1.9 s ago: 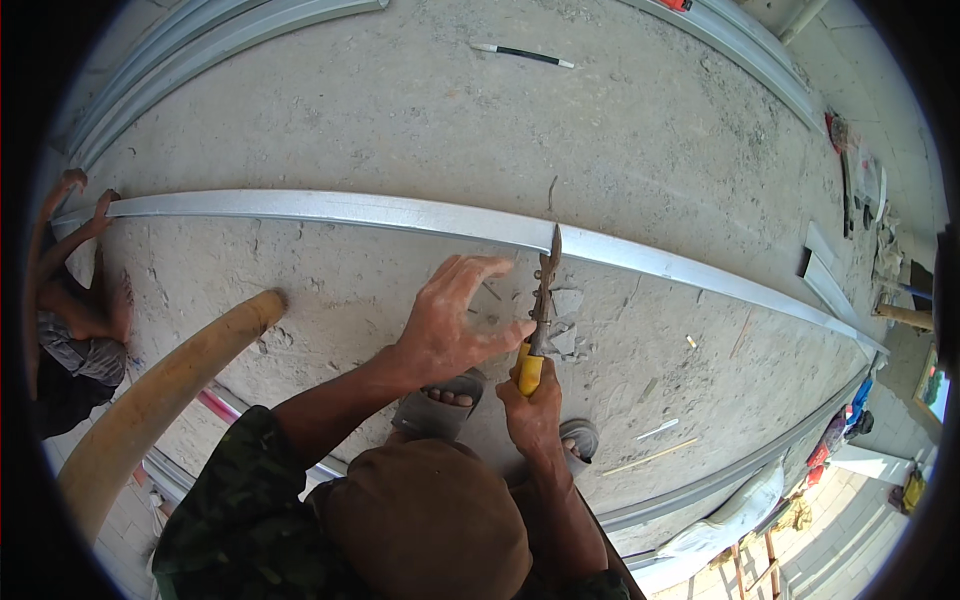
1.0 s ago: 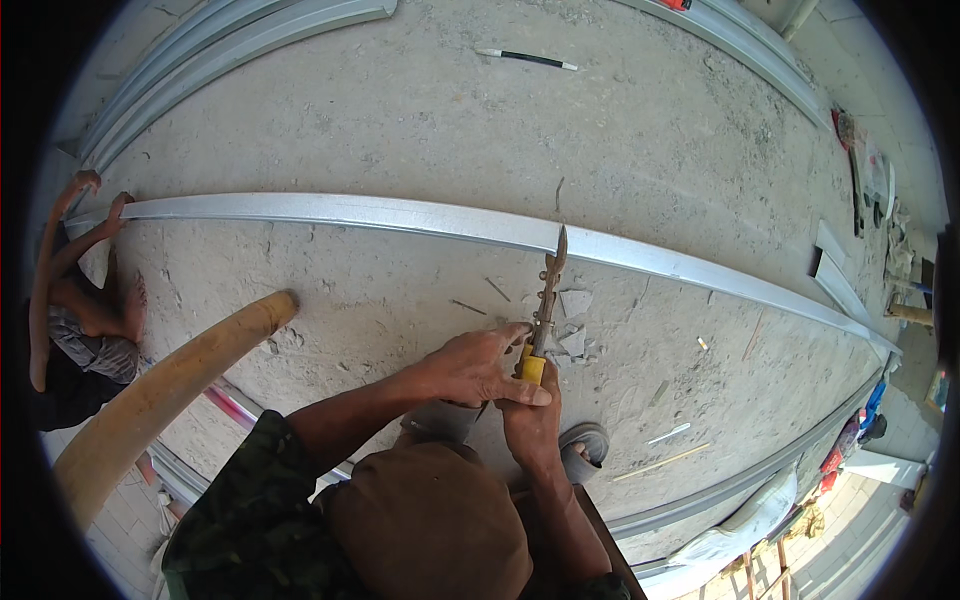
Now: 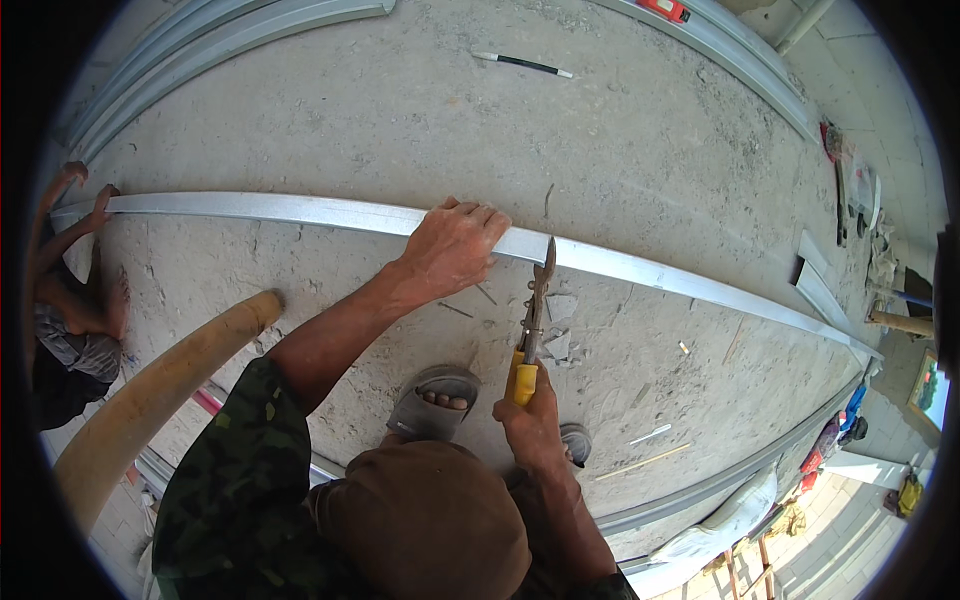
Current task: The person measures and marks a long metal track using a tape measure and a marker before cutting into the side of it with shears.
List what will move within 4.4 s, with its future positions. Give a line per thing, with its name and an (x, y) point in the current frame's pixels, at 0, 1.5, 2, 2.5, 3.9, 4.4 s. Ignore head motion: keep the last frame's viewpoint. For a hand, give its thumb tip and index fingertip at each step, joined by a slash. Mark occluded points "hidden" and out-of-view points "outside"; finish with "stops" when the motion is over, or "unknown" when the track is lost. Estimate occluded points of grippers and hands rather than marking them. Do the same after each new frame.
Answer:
yellow-handled metal shears: (534, 319) (530, 314) (540, 354) (534, 345) stops
long silver metal track: (499, 238) (491, 227) (495, 216) (495, 208) (502, 219) (503, 222)
left hand: (483, 251)/(496, 224) (482, 244)/(492, 212) (492, 223)/(502, 193) (496, 196)/(501, 180) (499, 212)/(507, 193) (498, 216)/(505, 199)
right hand: (505, 403)/(526, 359) (508, 383)/(520, 370) (516, 422)/(525, 396) (511, 405)/(521, 382) (496, 399)/(513, 386) (500, 405)/(522, 384)

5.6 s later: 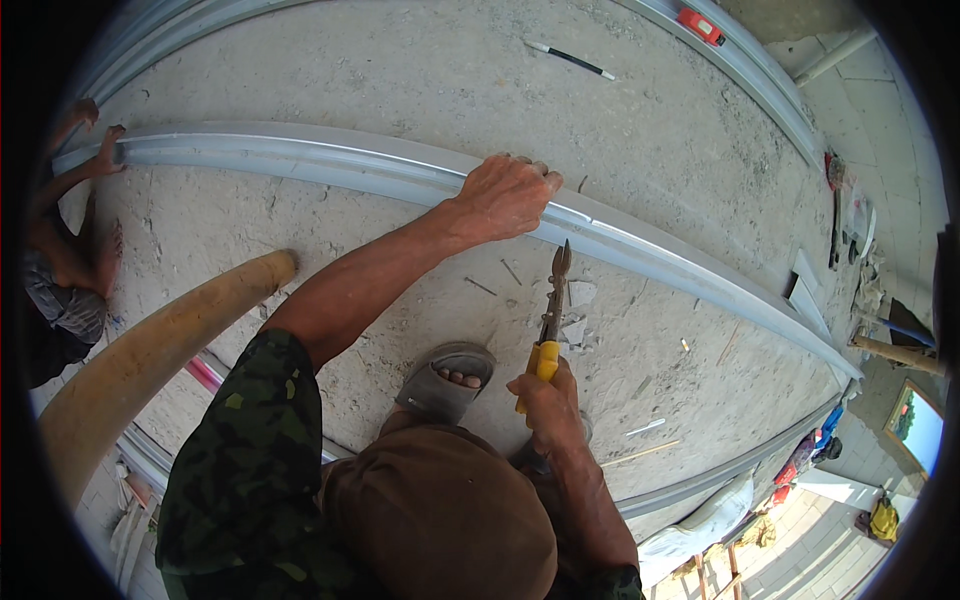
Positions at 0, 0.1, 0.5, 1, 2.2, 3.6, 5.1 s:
yellow-handled metal shears: (552, 322) (552, 321) (545, 318) (543, 315) (547, 311) (552, 305) (553, 298)
right hand: (517, 382)/(534, 361) (516, 380)/(532, 360) (507, 371)/(524, 360) (512, 364)/(527, 368) (524, 362)/(534, 351) (530, 354)/(536, 348) (522, 343)/(529, 344)

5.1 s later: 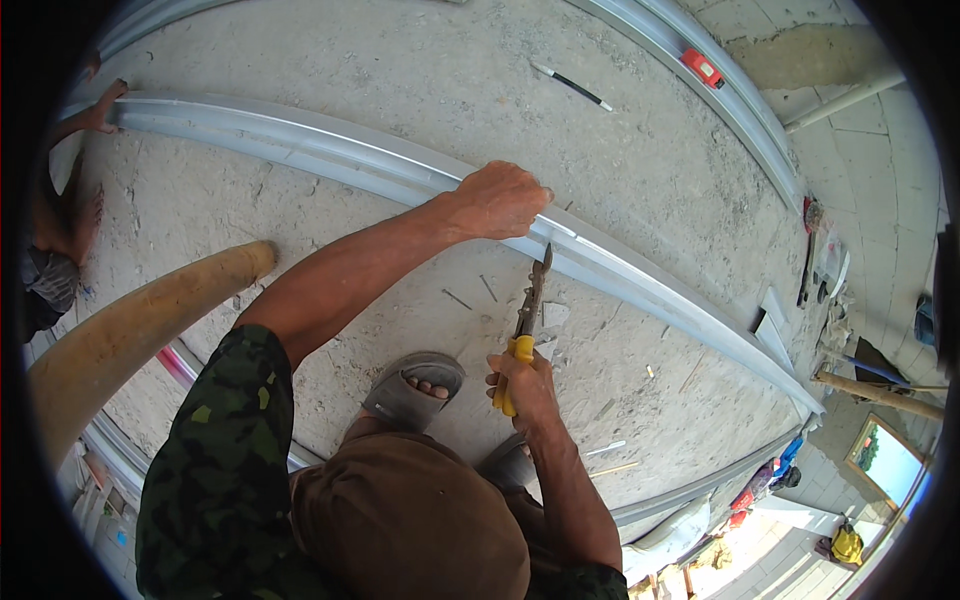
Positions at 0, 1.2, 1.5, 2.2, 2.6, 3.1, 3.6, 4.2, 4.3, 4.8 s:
yellow-handled metal shears: (528, 318) (530, 323) (530, 325) (525, 329) (526, 325) (498, 313) (498, 329) (621, 393) (642, 412) (629, 440)
long silver metal track: (518, 217) (521, 228) (521, 228) (521, 228) (521, 228) (521, 228) (501, 218) (496, 237) (495, 247) (496, 260)
left hand: (521, 213)/(528, 205) (546, 361)/(521, 360) (552, 382)/(541, 380) (528, 388)/(520, 371) (446, 238)/(436, 242) (500, 269)/(513, 219) (477, 211)/(492, 179) (462, 230)/(477, 206) (457, 241)/(472, 220) (480, 258)/(475, 202)
right hand: (494, 360)/(500, 361) (491, 377)/(493, 383) (498, 373)/(498, 377) (486, 377)/(489, 376) (496, 380)/(499, 374) (478, 381)/(494, 349) (473, 395)/(483, 374) (600, 464)/(597, 445) (622, 476)/(625, 462) (616, 486)/(623, 476)

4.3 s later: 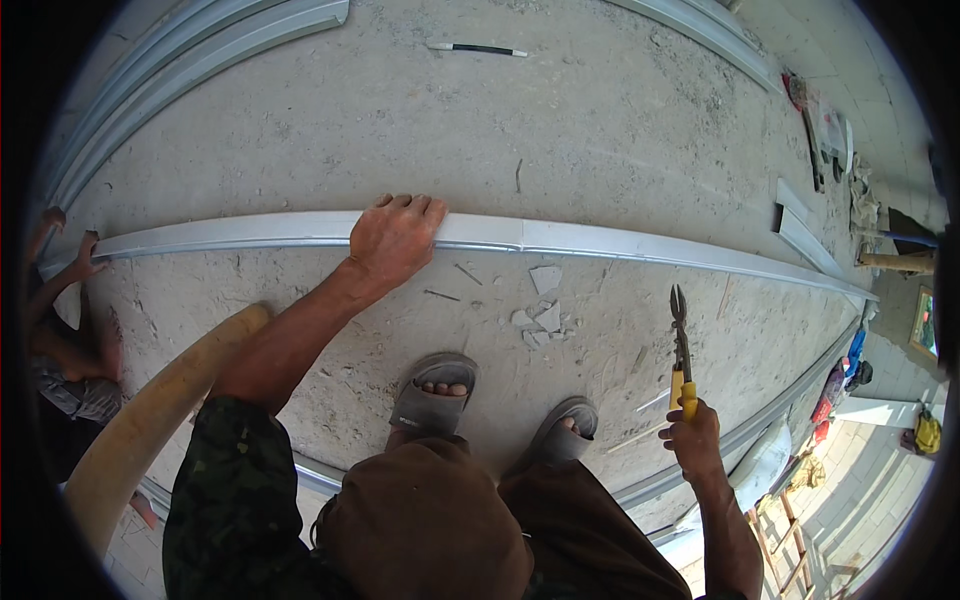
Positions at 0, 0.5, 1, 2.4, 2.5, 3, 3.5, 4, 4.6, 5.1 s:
yellow-handled metal shears: (681, 351) (682, 383) (645, 396) stops
long silver metal track: (465, 231) (459, 245) (450, 246) (489, 257) (474, 252) (468, 258) (479, 247) (484, 248) (513, 262) (498, 256)
left hand: (424, 239)/(428, 215) (440, 249)/(413, 198) (236, 228)/(218, 273) (405, 276)/(370, 226) (486, 291)/(475, 222) (490, 287)/(516, 223) (493, 283)/(517, 226) (503, 288)/(519, 224) (252, 258)/(215, 285) (237, 235)/(239, 274)
right hand: (674, 427)/(675, 410) (680, 435)/(684, 422) (635, 418)/(657, 409) (700, 293)/(704, 300) (705, 303)/(708, 306) (726, 329)/(715, 341) (737, 292)/(717, 301) (734, 285)/(729, 300) (559, 290)/(589, 222) (547, 289)/(541, 220)

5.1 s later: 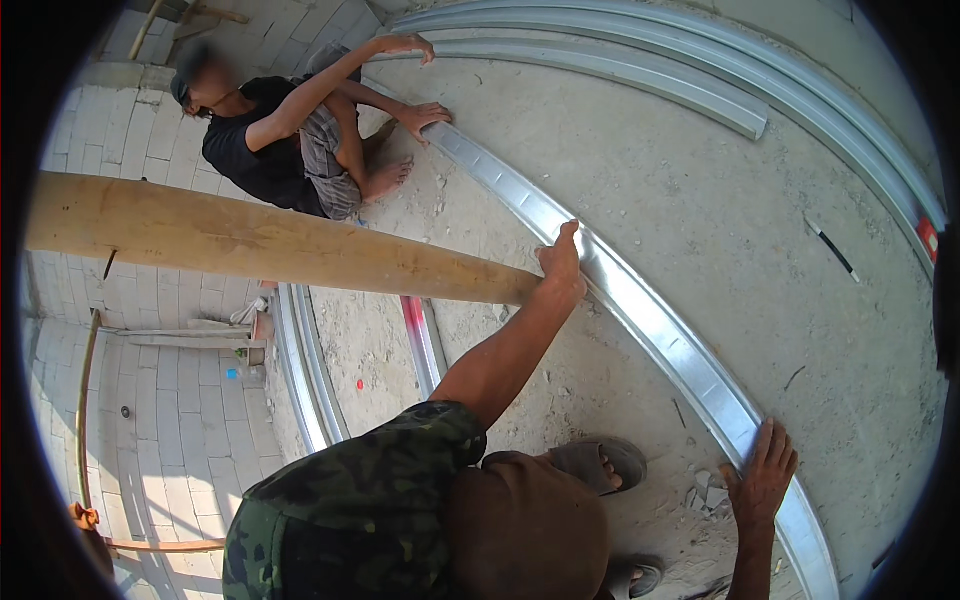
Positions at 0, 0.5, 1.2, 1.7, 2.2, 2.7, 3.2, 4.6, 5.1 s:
yellow-handled metal shears: outside outside outside outside outside outside outside outside (707, 558)
long silver metal track: (727, 420) (741, 391) (744, 395) (775, 395) (741, 373) (740, 364) (739, 365) (755, 365) (755, 365)
left hand: (577, 224)/(546, 246) (562, 203)/(558, 220) (546, 196)/(555, 184) (543, 138)/(538, 120) (541, 162)/(541, 134) (551, 120)/(552, 102) (539, 132)/(549, 107) (577, 207)/(579, 193) (655, 557)/(658, 550)
right hand: (728, 473)/(774, 421) (744, 480)/(807, 419) (746, 492)/(820, 430) (760, 477)/(839, 417) (743, 450)/(800, 404) (749, 442)/(796, 400) (746, 442)/(797, 402) outside outside

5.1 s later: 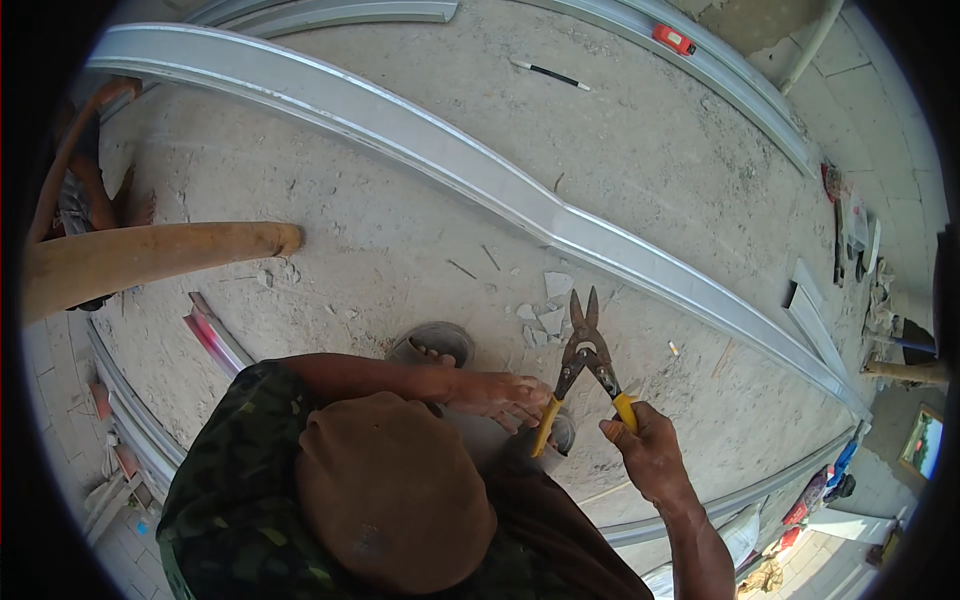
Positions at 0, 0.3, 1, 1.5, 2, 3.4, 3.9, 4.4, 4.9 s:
yellow-handled metal shears: (585, 364) (561, 325) (555, 311) (547, 299) (542, 292) (542, 294) (544, 289) (541, 282) (540, 274)
long silver metal track: (510, 192) (510, 192) (510, 192) (510, 192) (510, 192) (516, 181) (518, 178) (518, 178) (518, 166)
left hand: (543, 402)/(547, 400) (541, 341)/(550, 375) (536, 317)/(554, 347) (533, 302)/(556, 323) (492, 239)/(495, 233) (428, 141)/(420, 129) (436, 149)/(426, 128) (437, 149)/(427, 128) (439, 146)/(422, 119)
right hand: (610, 420)/(622, 428) (574, 378)/(593, 386) (546, 356)/(567, 365) (520, 337)/(540, 332) (521, 335)/(539, 331) (522, 345)/(538, 334) (533, 329)/(534, 335) (527, 315)/(532, 316) (524, 311)/(526, 316)

